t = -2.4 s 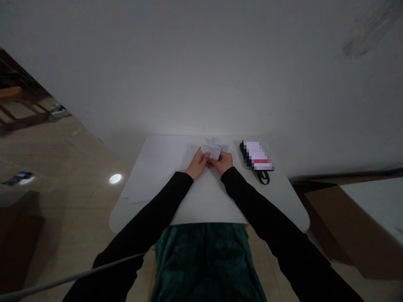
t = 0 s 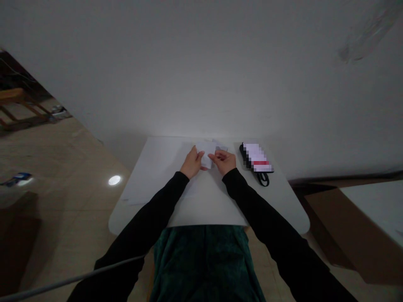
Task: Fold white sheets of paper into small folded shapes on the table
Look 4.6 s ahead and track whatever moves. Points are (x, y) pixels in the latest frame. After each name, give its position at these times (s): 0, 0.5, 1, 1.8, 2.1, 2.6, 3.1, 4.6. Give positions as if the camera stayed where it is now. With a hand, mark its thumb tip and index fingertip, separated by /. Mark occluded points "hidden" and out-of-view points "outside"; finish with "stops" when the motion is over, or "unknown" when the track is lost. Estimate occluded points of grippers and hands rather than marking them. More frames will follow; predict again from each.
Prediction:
folded white paper: (205, 154) (203, 153) (201, 150) (199, 150) (197, 147) (210, 147) (203, 166) (202, 160)
left hand: (206, 151)/(205, 147) (203, 150)/(203, 146) (201, 148)/(200, 144) (199, 147)/(199, 144) (195, 145)/(196, 143) (202, 148)/(194, 140) (208, 157)/(209, 156) (195, 149)/(195, 147)

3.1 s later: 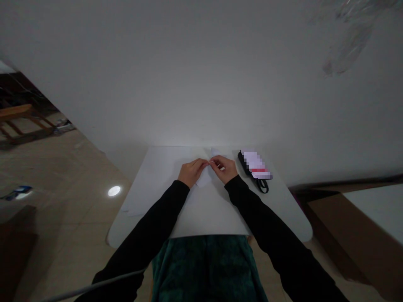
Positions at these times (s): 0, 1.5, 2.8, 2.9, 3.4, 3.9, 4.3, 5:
folded white paper: (203, 174) (202, 168) (202, 179) (204, 184) stops
left hand: (208, 165)/(209, 164) (195, 157)/(195, 156) (196, 170)/(200, 172) (197, 173)/(202, 174) (197, 202)/(208, 198) (201, 204)/(212, 191) stops
right hand: (210, 162)/(210, 163) (216, 164)/(212, 158) (215, 184)/(211, 181) (216, 191)/(211, 191) (218, 183)/(218, 189) (216, 183)/(219, 187) stops

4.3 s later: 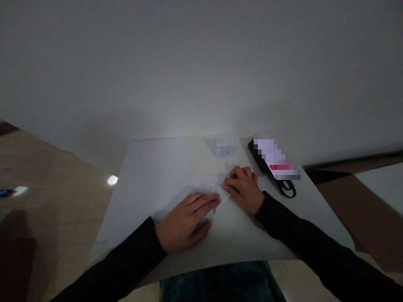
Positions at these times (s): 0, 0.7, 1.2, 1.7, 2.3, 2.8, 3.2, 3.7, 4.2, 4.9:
folded white paper: (211, 190) (211, 189) (210, 189) (211, 189) (212, 187) (213, 184) (219, 187) stops
left hand: (209, 224)/(223, 203) (208, 224)/(223, 201) (209, 224)/(224, 204) (209, 224)/(223, 205) (214, 215)/(224, 207) (220, 209)/(222, 208) stops
right hand: (222, 186)/(226, 190) (221, 185)/(225, 190) (221, 186)/(227, 190) (222, 186)/(227, 190) (221, 186)/(226, 189) (223, 193)/(224, 190) (226, 216)/(218, 206) (230, 215)/(219, 203) (226, 184)/(227, 180) (220, 185)/(221, 187)

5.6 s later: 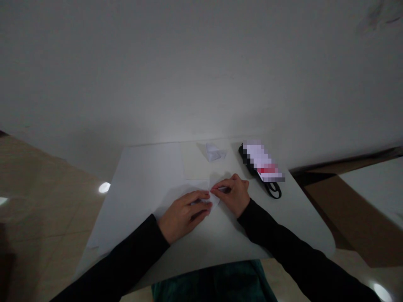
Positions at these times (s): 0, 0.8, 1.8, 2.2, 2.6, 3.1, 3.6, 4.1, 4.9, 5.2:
folded white paper: (209, 190) (211, 193) (212, 193) (211, 195) (211, 197) (206, 199) (205, 191) stops
left hand: (207, 212)/(213, 209) (208, 213)/(212, 210) (196, 209)/(213, 210) (195, 217)/(212, 212) (188, 225)/(215, 214) (206, 223)/(205, 211) (206, 214)/(202, 212) (206, 213)/(207, 206) (209, 211)/(212, 203) (205, 214)/(213, 206)
right hand: (211, 190)/(212, 191) (215, 215)/(209, 211) (221, 218)/(211, 209) (217, 234)/(203, 220) (233, 208)/(222, 198) (212, 201)/(218, 200) (212, 195)/(219, 199) (212, 193)/(219, 197) stops

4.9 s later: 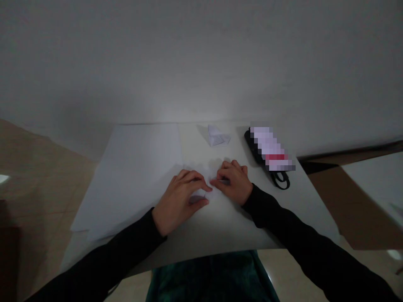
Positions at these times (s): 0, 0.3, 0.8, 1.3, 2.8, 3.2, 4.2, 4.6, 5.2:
folded white paper: (207, 180) (206, 180) (208, 184) (212, 185) (208, 189) (208, 189) (206, 191) (205, 189) (201, 192)
left hand: (208, 201)/(212, 192) (204, 204)/(214, 196) (202, 207)/(214, 197) (201, 207)/(215, 197) (203, 195)/(195, 197) (202, 193)/(194, 195) (203, 192)/(193, 194) (201, 221)/(212, 211) (201, 240)/(216, 218)
right hand: (211, 182)/(220, 186) (212, 181)/(220, 184) (214, 225)/(207, 209) (232, 203)/(225, 191) (226, 220)/(212, 209) (227, 219)/(211, 209) (225, 215)/(207, 204) stops

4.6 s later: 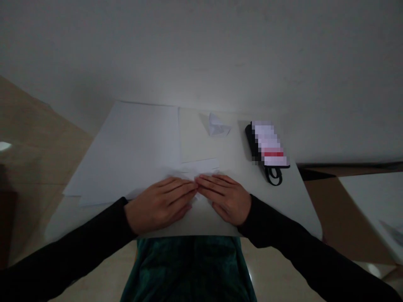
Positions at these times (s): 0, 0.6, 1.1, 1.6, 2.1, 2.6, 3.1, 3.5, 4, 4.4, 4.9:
folded white paper: (196, 174) (193, 176) (192, 178) (205, 178) (206, 180) (208, 170) (208, 175) (204, 176) (201, 182) (203, 180) (204, 178)
left hand: (187, 202)/(200, 195) (185, 221)/(203, 202) (181, 216)/(190, 190) (200, 235)/(209, 200) (202, 193)/(195, 180) (206, 189)/(201, 156) (206, 189)/(205, 161) (203, 188)/(202, 168) (198, 186)/(202, 179) (193, 193)/(210, 183) (198, 202)/(206, 182)
right hand: (212, 199)/(196, 189) (212, 198)/(195, 189) (210, 197)/(194, 189) (223, 204)/(206, 193) (224, 204)/(207, 194) (214, 178)/(218, 159) (212, 181)/(213, 165) (207, 177)/(211, 174) (216, 187)/(208, 183) (220, 193)/(207, 187) (212, 197)/(202, 182)

